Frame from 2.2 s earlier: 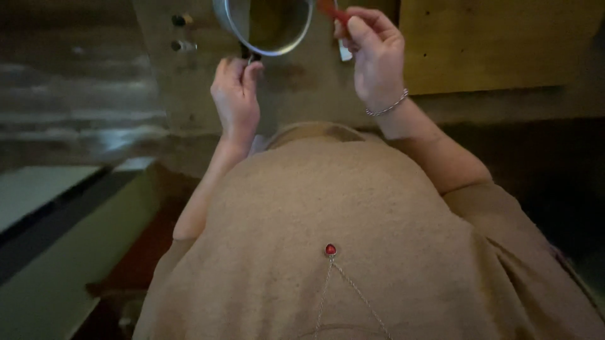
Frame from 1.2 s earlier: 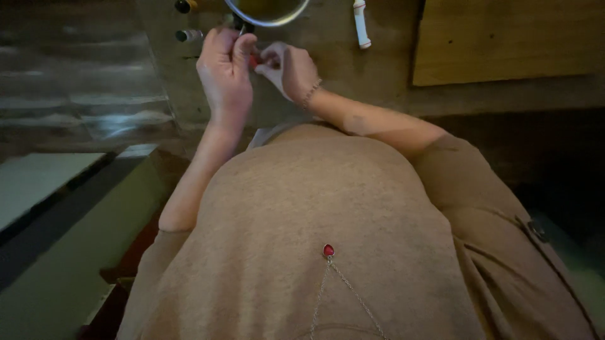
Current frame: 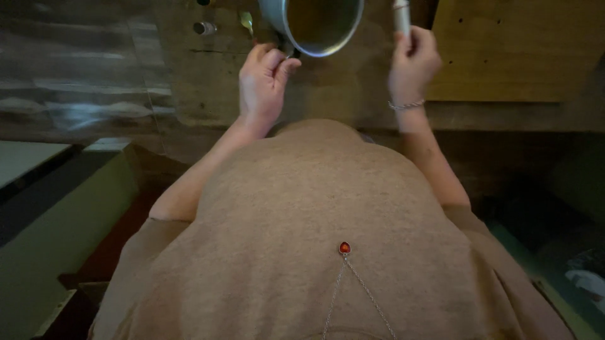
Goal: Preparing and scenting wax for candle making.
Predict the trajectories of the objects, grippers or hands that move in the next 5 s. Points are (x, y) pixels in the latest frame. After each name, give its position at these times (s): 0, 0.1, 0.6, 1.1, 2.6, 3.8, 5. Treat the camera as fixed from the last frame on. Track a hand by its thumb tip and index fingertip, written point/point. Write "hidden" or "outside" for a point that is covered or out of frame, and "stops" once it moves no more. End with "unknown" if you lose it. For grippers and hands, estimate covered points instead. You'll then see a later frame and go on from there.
metal pot: (314, 21) (315, 21) (313, 24) (312, 23) (315, 33) stops
white digital probe thermometer: (402, 19) (424, 14) (571, 19) (411, 18) (362, 18) (365, 19) (360, 19)
left hand: (296, 60)/(286, 63) (298, 62)/(285, 64) (299, 62)/(288, 63) (299, 62)/(288, 65) (309, 71)/(295, 71) stops
right hand: (400, 34)/(404, 34) (426, 28)/(431, 24) (600, 60)/(594, 34) (439, 22)/outside (407, 23)/outside (406, 22)/outside (403, 21)/outside

